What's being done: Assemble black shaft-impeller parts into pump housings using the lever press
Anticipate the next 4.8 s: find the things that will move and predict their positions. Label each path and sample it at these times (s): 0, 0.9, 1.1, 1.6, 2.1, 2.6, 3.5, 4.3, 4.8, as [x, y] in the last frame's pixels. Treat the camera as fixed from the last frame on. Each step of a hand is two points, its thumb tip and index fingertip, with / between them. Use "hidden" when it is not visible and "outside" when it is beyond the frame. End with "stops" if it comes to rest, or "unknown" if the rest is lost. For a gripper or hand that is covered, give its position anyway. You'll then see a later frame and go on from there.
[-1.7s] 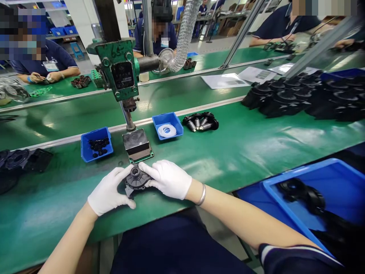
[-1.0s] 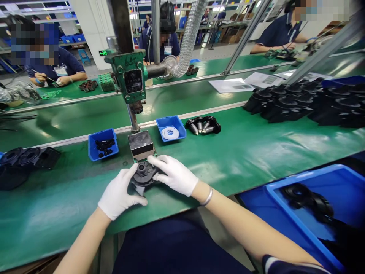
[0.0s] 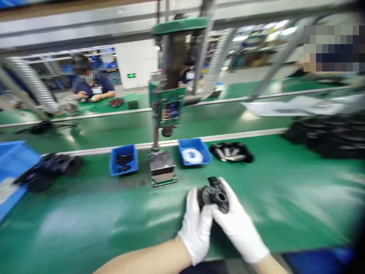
black impeller with metal shaft: hidden [244, 155] [234, 157] [224, 166] [211, 178] [191, 197] [191, 208] [182, 203] [167, 196]
left hand: [208, 205]/[194, 189] [211, 207]/[220, 205] [214, 210]/[220, 205] [226, 216]/[228, 208] [225, 212]/[211, 185] [186, 205]/[185, 199] [187, 214]/[185, 209] [174, 208]/[173, 203] [128, 162]/[130, 159]
right hand: [213, 203]/[222, 179] [246, 156]/[247, 167] [241, 155]/[247, 158] unknown

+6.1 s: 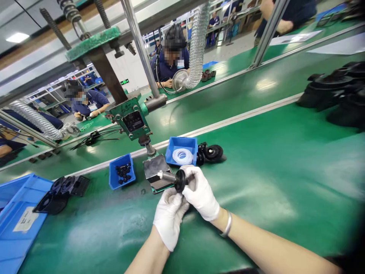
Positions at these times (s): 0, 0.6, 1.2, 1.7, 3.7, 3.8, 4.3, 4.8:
black impeller with metal shaft: [176, 180] [178, 177] [180, 173] [173, 185] [169, 190] stops
small black shaft cap: hidden hidden [179, 196] [154, 190] [154, 190] [154, 191] [153, 190] [154, 187]
dark pump housing with mounting foot: hidden hidden hidden hidden hidden [64, 189] [101, 207] [116, 215]
left hand: [181, 194]/[176, 190] [191, 192]/[190, 183] [169, 191]/[177, 200] [148, 188]/[156, 190] unknown
right hand: [181, 184]/[185, 175] [187, 185]/[186, 173] [186, 179]/[188, 170] [183, 189]/[182, 179] [175, 192]/[175, 185] [174, 191]/[175, 185] [176, 190]/[175, 184] [172, 189]/[177, 181]

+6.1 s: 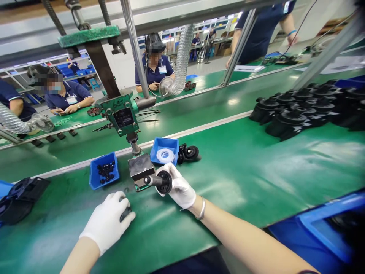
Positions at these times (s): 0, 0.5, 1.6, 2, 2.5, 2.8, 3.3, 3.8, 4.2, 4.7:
black impeller with metal shaft: [159, 181] [156, 200] [153, 217] [149, 205] [150, 206] [149, 203] [150, 203] [154, 200] [157, 201] [163, 202]
small black shaft cap: [147, 180] [136, 204] hidden hidden hidden hidden hidden hidden hidden hidden
dark pump housing with mounting foot: [124, 211] [116, 223] [135, 223] [148, 212] [150, 213] [149, 210] [151, 210] [155, 211] [157, 210] [160, 210]
left hand: [131, 210]/[129, 210] [101, 207]/[110, 200] [129, 213]/[133, 204] [139, 191]/[144, 186] [160, 229]/[138, 185] [158, 223]/[136, 185] [158, 223]/[139, 186] [166, 222]/[139, 189] [138, 219]/[125, 192] [132, 211]/[125, 191]
right hand: [168, 184]/[167, 174] [165, 206]/[168, 193] [158, 229]/[152, 215] [149, 218]/[144, 202] [151, 228]/[140, 200] [161, 214]/[153, 197] [171, 188]/[165, 186] [159, 227]/[149, 209] [158, 227]/[147, 209] [157, 224]/[147, 212]

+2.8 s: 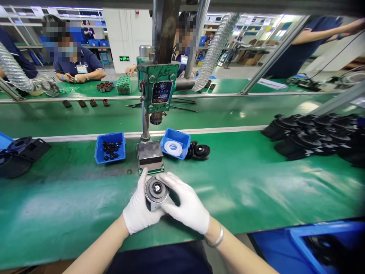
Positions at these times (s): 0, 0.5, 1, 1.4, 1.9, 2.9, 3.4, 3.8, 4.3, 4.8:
black impeller with metal shaft: [157, 188] [156, 189] [162, 187] [163, 188] [170, 190] [161, 186] [162, 189] [160, 188] stops
dark pump housing with mounting foot: [157, 195] [157, 195] [161, 197] [163, 196] [166, 197] [160, 192] [162, 194] [160, 194] [162, 191] [161, 196]
white sealing ring: hidden hidden hidden hidden hidden hidden hidden [177, 142] [164, 160] [160, 188]
left hand: [161, 208]/[144, 169] [161, 208]/[146, 170] [168, 209]/[146, 173] [142, 201]/[132, 173] [136, 192]/[131, 172] [165, 210]/[150, 169] [159, 205]/[150, 171] [154, 205]/[147, 172] [156, 197]/[147, 170] [152, 190]/[153, 186]
right hand: [168, 200]/[162, 183] [184, 179]/[175, 176] [162, 212]/[156, 194] [159, 212]/[152, 194] [160, 209]/[153, 196] [173, 185]/[163, 174] [175, 147]/[175, 145] [178, 137]/[178, 138] [173, 161]/[172, 161] [169, 186]/[164, 187]

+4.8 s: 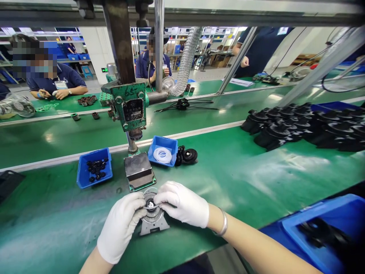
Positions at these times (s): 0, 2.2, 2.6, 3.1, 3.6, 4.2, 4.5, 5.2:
black pump cover with spout: hidden hidden outside outside [200, 197] [191, 211] [187, 209] [153, 202]
right hand: [160, 202]/[155, 204] outside/[347, 206] [354, 239]/outside outside [208, 202]/[197, 189] [206, 230]/[199, 188] [188, 223]/[180, 199] [149, 204]/[146, 188]

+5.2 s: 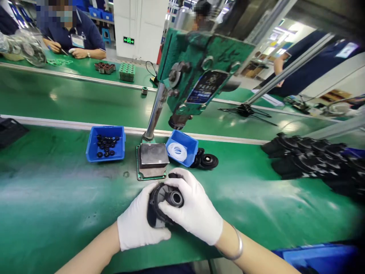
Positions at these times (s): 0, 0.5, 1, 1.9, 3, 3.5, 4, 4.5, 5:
dark pump housing with mounting foot: [157, 212] [156, 211] [155, 211] [156, 159] [163, 152] [162, 152] [159, 191] [151, 216] [153, 217]
black pump cover with spout: [169, 201] [166, 198] [166, 199] [159, 145] [166, 140] [165, 140] [163, 174] [159, 205] [161, 206]
left hand: [164, 231]/[162, 183] [164, 231]/[158, 180] [163, 228]/[158, 180] [163, 169]/[154, 137] [169, 162]/[162, 127] [169, 164]/[160, 128] [163, 200]/[163, 157] [139, 228]/[149, 184] [144, 240]/[148, 189]

